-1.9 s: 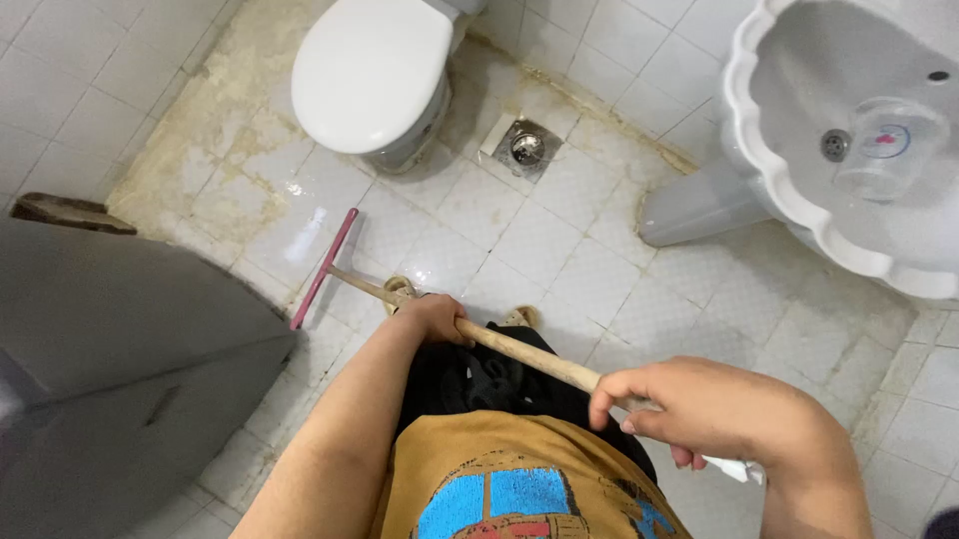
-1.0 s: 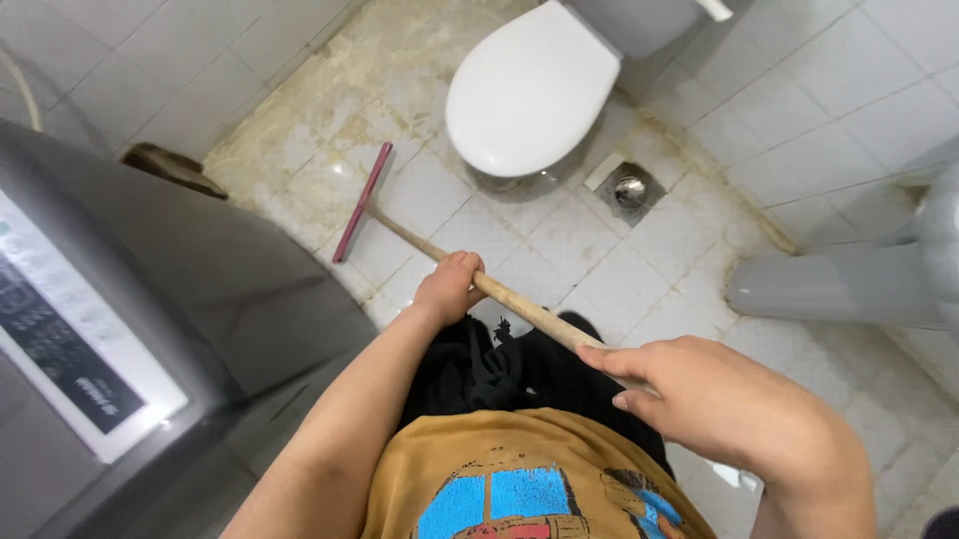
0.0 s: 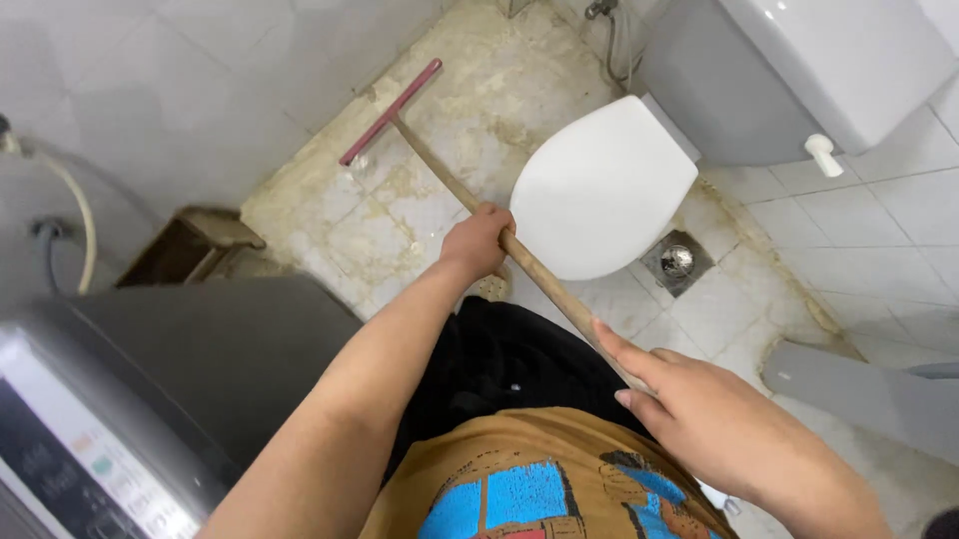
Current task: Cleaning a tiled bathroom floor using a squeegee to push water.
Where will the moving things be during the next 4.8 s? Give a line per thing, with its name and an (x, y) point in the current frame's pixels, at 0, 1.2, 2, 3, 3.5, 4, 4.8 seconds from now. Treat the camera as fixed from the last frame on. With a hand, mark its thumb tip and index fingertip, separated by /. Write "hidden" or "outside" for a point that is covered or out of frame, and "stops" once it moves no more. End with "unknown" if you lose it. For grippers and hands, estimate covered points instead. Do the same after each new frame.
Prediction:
pink squeegee with wooden handle: (515, 247) outside (420, 116) (418, 75) (399, 131) (439, 151) (457, 366)
left hand: (502, 247)/(509, 233) (517, 44)/(521, 39) (423, 150)/(427, 155) (416, 108)/(421, 111) (391, 156)/(396, 161) (430, 165)/(440, 172) (445, 353)/(455, 351)
right hand: (626, 402)/(593, 321) outside (282, 85)/(359, 130) (350, 76)/(378, 96) (307, 180)/(334, 212) (392, 220)/(426, 224) outside

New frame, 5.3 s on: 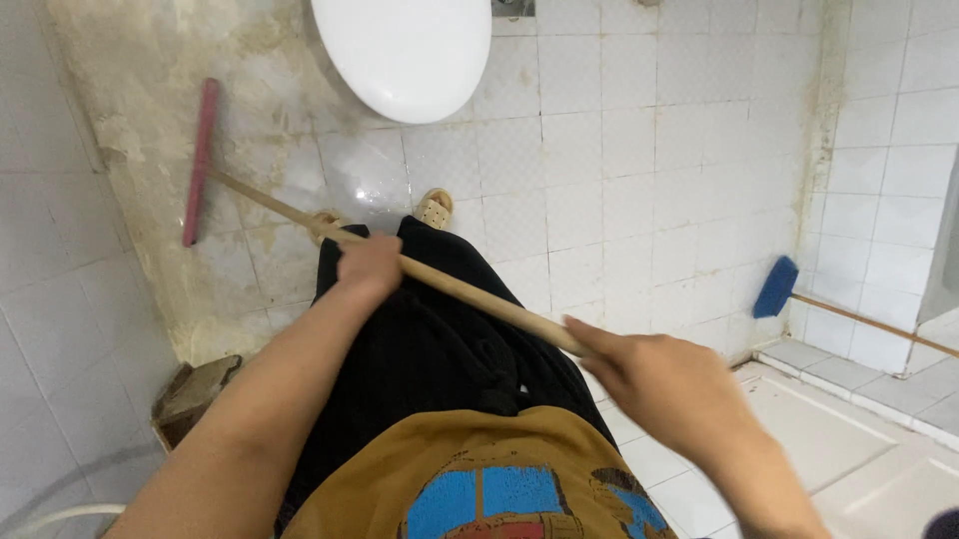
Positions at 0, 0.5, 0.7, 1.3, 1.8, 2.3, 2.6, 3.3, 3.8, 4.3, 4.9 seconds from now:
pink squeegee with wooden handle: (414, 268) (419, 264) (480, 259) (628, 257) (694, 255) (615, 284) (671, 261) (801, 230) (785, 325) (757, 359) (751, 321)
left hand: (389, 257)/(391, 255) (383, 250)/(381, 244) (436, 246)/(437, 239) (575, 249)/(571, 243) (655, 254)/(652, 244) (566, 275)/(561, 270) (619, 257)/(615, 248) (741, 231)/(728, 224) (759, 332)/(746, 314) (705, 354)/(701, 335) (721, 317)/(722, 285)
right hand: (582, 361)/(561, 319) (599, 336)/(569, 307) (666, 335)/(633, 295) (835, 320)/(801, 296) (943, 357)/(919, 318) (829, 329)/(793, 304) (890, 316)/(855, 295) outside (952, 469)/(938, 461) (904, 495)/(880, 475) (805, 357)/(788, 332)

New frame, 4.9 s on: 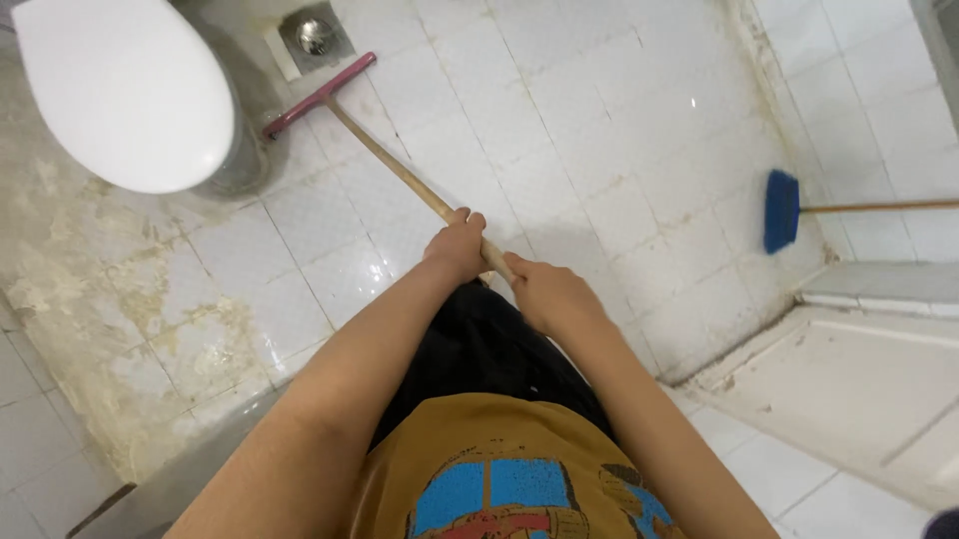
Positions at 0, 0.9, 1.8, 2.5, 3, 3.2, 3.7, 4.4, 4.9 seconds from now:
pink squeegee with wooden handle: (491, 256) (487, 285) (508, 240) (577, 139) (540, 148) (515, 172) (458, 106) outside outside
left hand: (491, 265)/(479, 227) (483, 290)/(481, 271) (499, 265)/(493, 238) (543, 165)/(532, 159) (492, 178)/(484, 178) (459, 210)/(464, 207) (436, 156)/(428, 166) outside outside
right hand: (519, 276)/(508, 253) (531, 346)/(531, 310) (563, 279)/(544, 270) (721, 127)/(673, 138) (751, 68)/(734, 100) (715, 68)/(659, 90) outside outside outside

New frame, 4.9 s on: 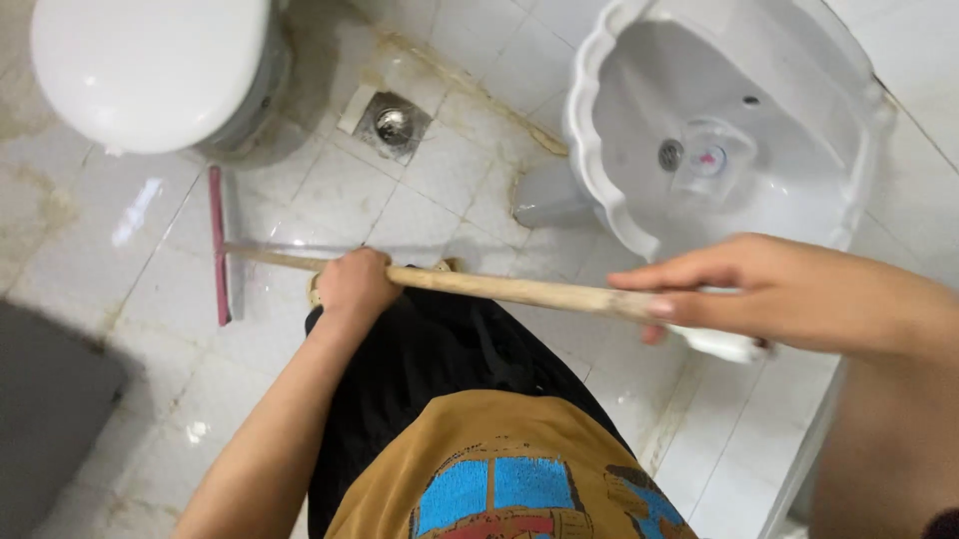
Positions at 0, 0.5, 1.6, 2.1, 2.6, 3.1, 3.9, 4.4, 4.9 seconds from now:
pink squeegee with wooden handle: (405, 275) (508, 212) outside (455, 107) (439, 152) (377, 153) (261, 203) (300, 123) (348, 130)
left hand: (395, 275)/(388, 273) (493, 223)/(488, 224) (420, 25)/(414, 17) (432, 160)/(430, 157) (429, 184)/(434, 179) (372, 172)/(378, 176) (293, 197)/(307, 198) (307, 144)/(320, 152) (354, 166)/(359, 165)
right hand: (648, 310)/(617, 286) (766, 167)/(737, 153) outside (595, 154)/(596, 144) (504, 342)/(545, 338) (290, 272)/(343, 229) (91, 391)/(187, 348) (200, 217)/(264, 188) (289, 289)/(357, 283)

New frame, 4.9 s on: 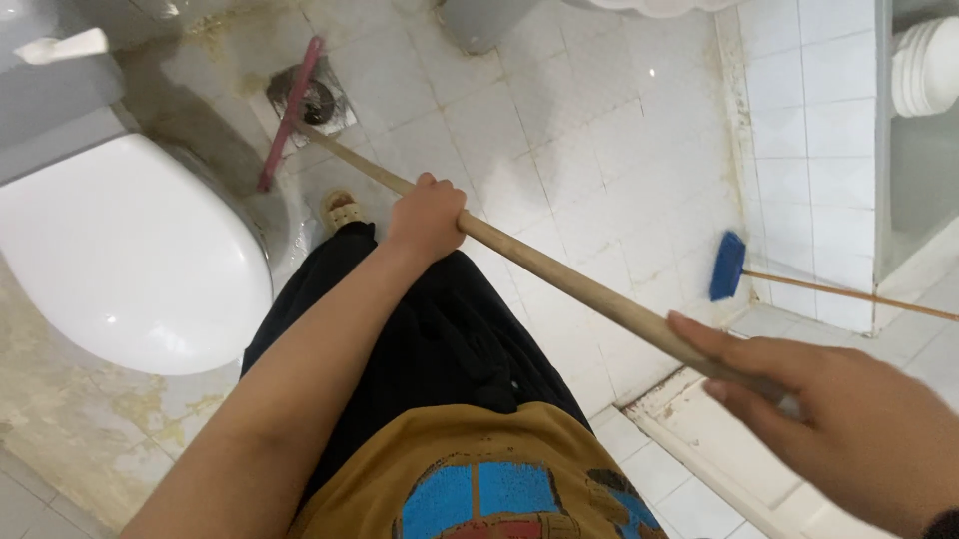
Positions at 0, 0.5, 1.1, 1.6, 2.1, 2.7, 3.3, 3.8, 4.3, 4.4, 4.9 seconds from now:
pink squeegee with wooden handle: (474, 226) (471, 190) (510, 189) (443, 87) outside outside (443, 62) (524, 137) (552, 140) (564, 164) (618, 180)
left hand: (455, 221)/(454, 216) (448, 191)/(448, 185) (467, 183)/(461, 185) (408, 94)/(402, 100) outside (403, 30)/(397, 22) (429, 109)/(425, 104) (501, 159)/(487, 158) (489, 158)/(482, 143) (500, 175)/(492, 158) (536, 173)/(532, 163)
right hand: (704, 393)/(675, 334) (713, 296)/(680, 256) (782, 139)/(771, 106) outside outside outside (740, 26)/outside (825, 219)/(780, 188) (815, 243)/(746, 206) (829, 263)/(755, 229) (861, 272)/(794, 265)

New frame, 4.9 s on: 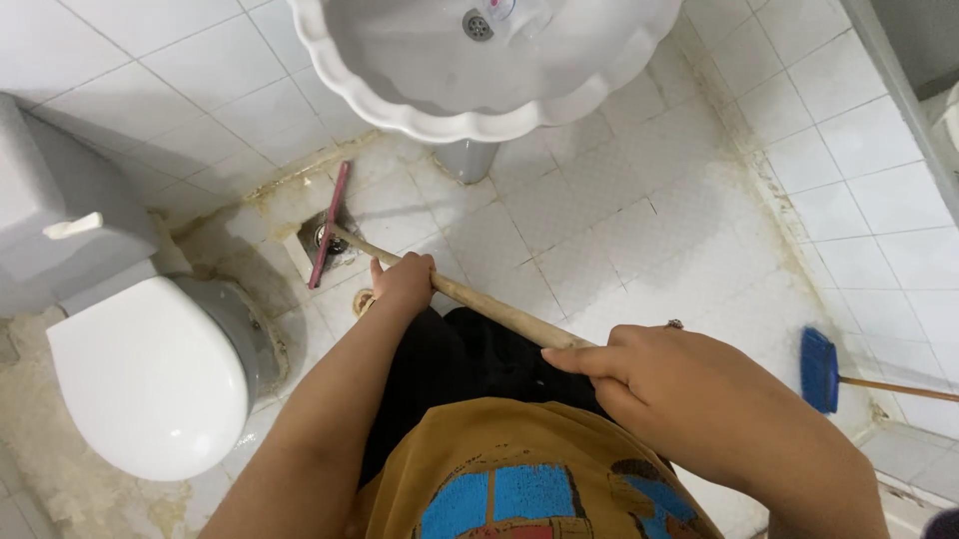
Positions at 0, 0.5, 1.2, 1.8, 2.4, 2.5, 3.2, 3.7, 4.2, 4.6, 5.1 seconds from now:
pink squeegee with wooden handle: (447, 286) (434, 322) (367, 432) (366, 508) outside outside (595, 489) (719, 496) (800, 365) (861, 324) (766, 252)
left hand: (431, 284)/(431, 275) (419, 314)/(413, 303) (374, 401)/(366, 389) (383, 454)/(378, 442) (420, 481)/(417, 466) (449, 490)/(446, 473) (587, 495)/(577, 483) (620, 448)/(609, 430) (681, 353)/(672, 338) (724, 312)/(717, 298) (763, 245)/(755, 237)
right hand: (606, 378)/(562, 371) (599, 410)/(571, 415) outside outside outside outside outside outside outside outside outside

